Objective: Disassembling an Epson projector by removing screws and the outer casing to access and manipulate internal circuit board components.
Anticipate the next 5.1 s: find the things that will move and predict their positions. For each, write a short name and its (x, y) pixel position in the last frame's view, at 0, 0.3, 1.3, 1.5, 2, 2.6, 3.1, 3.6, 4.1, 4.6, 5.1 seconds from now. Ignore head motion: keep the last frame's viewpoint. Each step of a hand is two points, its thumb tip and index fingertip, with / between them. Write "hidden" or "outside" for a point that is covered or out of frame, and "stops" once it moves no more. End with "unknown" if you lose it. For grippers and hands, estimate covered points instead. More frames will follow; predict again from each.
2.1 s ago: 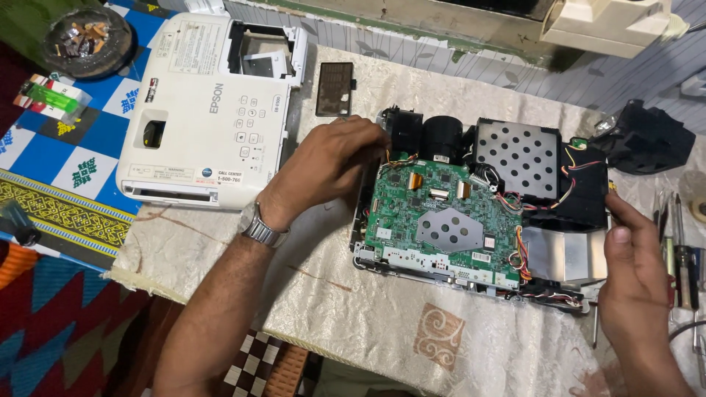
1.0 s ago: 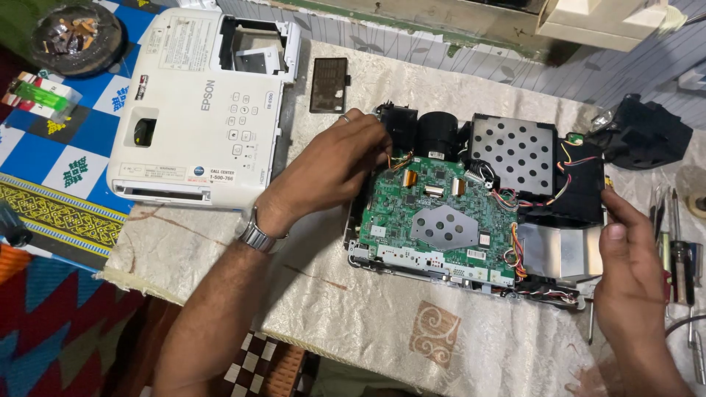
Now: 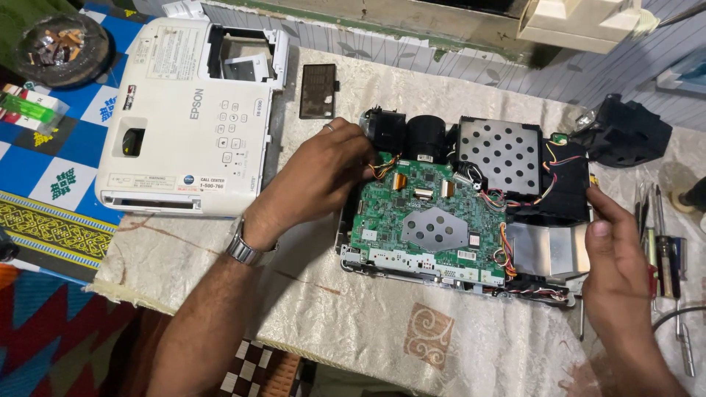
left hand: (374, 171)/(367, 169) (379, 160)/(368, 156) (392, 188)/(403, 166) (392, 187)/(405, 167) (391, 187)/(405, 168) (393, 188)/(405, 167) (394, 187)/(406, 167) (397, 185)/(409, 166) (395, 185)/(408, 167) (394, 184)/(408, 166) (391, 176)/(408, 162)
right hand: (599, 222)/(594, 193) (598, 223)/(593, 193) (463, 181)/(447, 161) (458, 179)/(462, 165) (480, 167)/(482, 169) (487, 202)/(482, 191) (502, 189)/(500, 184) (512, 220)/(513, 205) (511, 208)/(514, 202) (515, 239)/(499, 220) (513, 231)/(500, 222)

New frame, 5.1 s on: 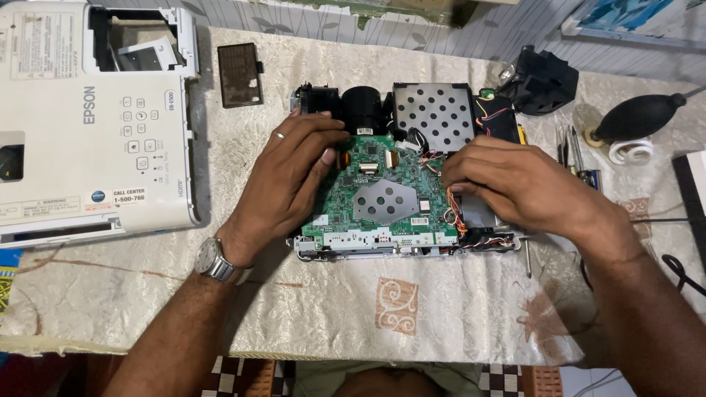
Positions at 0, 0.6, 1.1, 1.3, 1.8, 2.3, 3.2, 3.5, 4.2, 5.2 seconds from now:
orange and red wire bundle: (455, 208) (456, 212) (457, 217) (461, 215) (458, 223) (460, 221) stops
left hand: (331, 155)/(346, 138) (332, 157)/(345, 140) (332, 157)/(345, 140) (332, 157)/(345, 140) (334, 157)/(345, 140) (330, 156)/(345, 141) (301, 148)/(322, 134) (267, 128)/(292, 121) (261, 121)/(285, 114) (266, 126)/(293, 121)
right hand: (459, 190)/(446, 183) (465, 215)/(442, 191) (477, 204)/(445, 205) (471, 215)/(452, 199) (463, 223)/(440, 206) (462, 213)/(445, 212) (447, 189)/(439, 175) (358, 166)/(333, 143) (334, 150)/(330, 162) (374, 169)/(371, 155)

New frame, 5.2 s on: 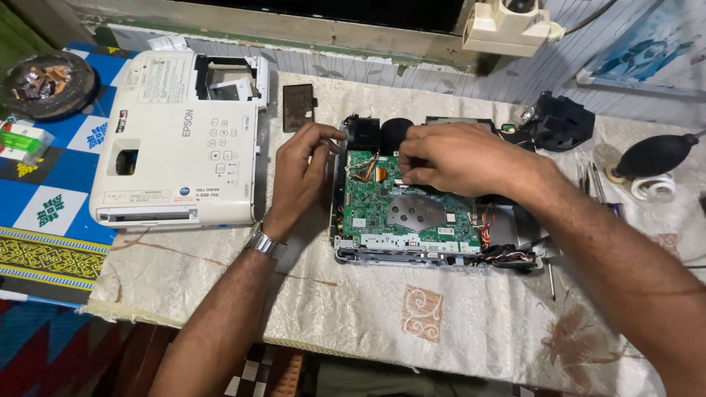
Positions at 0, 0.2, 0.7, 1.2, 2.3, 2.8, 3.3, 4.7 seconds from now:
right hand: (408, 181)/(405, 171) (407, 184)/(416, 178) (403, 178)/(414, 176) (406, 177)/(412, 175) (419, 185)/(412, 173) (424, 169)/(412, 175) (420, 175)/(411, 165) (395, 187)/(414, 187)

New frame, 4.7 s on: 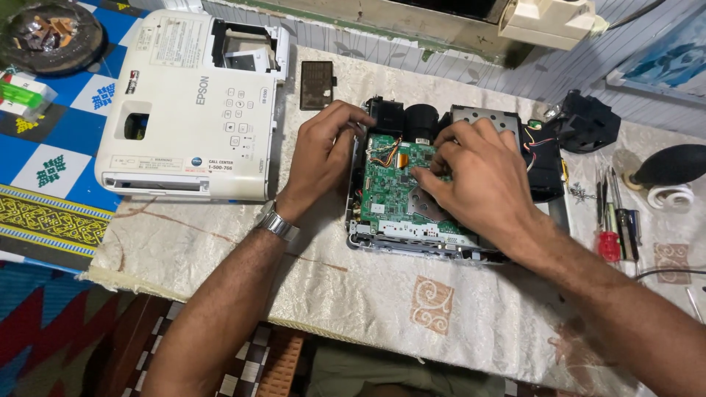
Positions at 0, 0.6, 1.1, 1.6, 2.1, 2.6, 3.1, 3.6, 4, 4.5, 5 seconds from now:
yellow-handled screwdriver: (577, 175) (577, 175) (577, 175) (577, 175) (577, 175) (561, 182) (664, 137) (526, 57) (518, 59) (513, 58) (511, 56)
left hand: (350, 127)/(375, 125) (354, 125)/(377, 126) (353, 123)/(373, 124) (377, 134)/(389, 130) (372, 131)/(388, 126) (374, 129)/(387, 126) (375, 122)/(375, 104) (470, 135)/(463, 123) (460, 133)/(459, 124) stops
right hand: (418, 173)/(438, 175) (412, 163)/(421, 153) (425, 152)/(423, 146) (514, 150)/(511, 151) (599, 166)/(607, 164) (559, 202)/(563, 198) (672, 119)/(698, 107) (514, 57)/(572, 32) (504, 61)/(561, 28) (501, 60)/(554, 25) (500, 57)/(548, 28)

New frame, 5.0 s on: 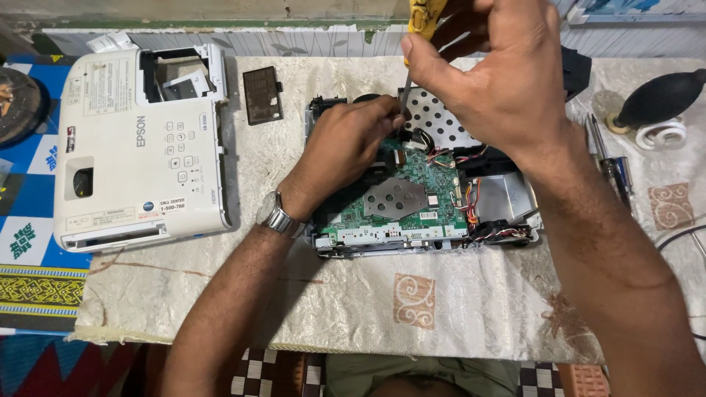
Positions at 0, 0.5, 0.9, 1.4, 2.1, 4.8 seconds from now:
yellow-handled screwdriver: (417, 36) (408, 54) (418, 57) (406, 46) (412, 50) outside
left hand: (399, 123)/(402, 110) (391, 124)/(390, 121) (407, 113)/(416, 94) (419, 115)/(406, 101) (410, 128)/(404, 122) (555, 100)/(574, 98)
right hand: (410, 38)/outside (398, 1)/(415, 26) (411, 29)/(392, 5) (396, 88)/(398, 73) (406, 92)/(392, 75) (694, 4)/outside

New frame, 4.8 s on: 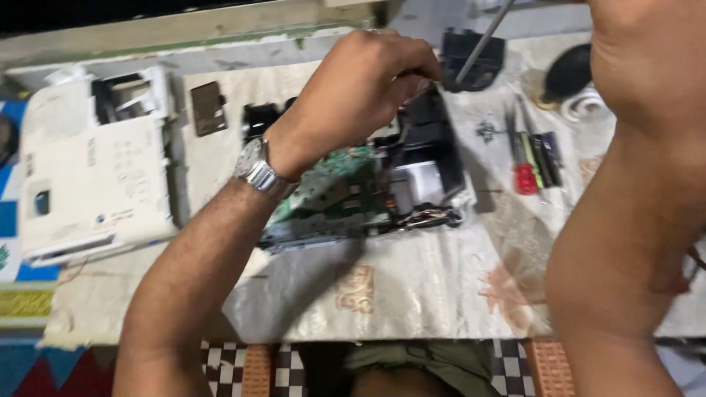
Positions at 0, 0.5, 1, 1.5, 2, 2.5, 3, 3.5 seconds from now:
yellow-handled screwdriver: (502, 13) (199, 51) (182, 47) (182, 45) (191, 61) (177, 70) (177, 67) (180, 65)
left hand: (418, 81)/(433, 77) (222, 122)/(230, 118) (223, 124)/(222, 123) (220, 124)/(222, 123) (214, 127)/(220, 126) (223, 120)/(224, 113) (227, 117)/(210, 124) (230, 122)/(218, 120)
right hand: outside (188, 69)/(189, 49) (160, 59)/(167, 51) (161, 57)/(169, 54) (153, 72)/(194, 73) (143, 68)/(165, 80) (156, 85)/(161, 67) (183, 104)/(186, 90)

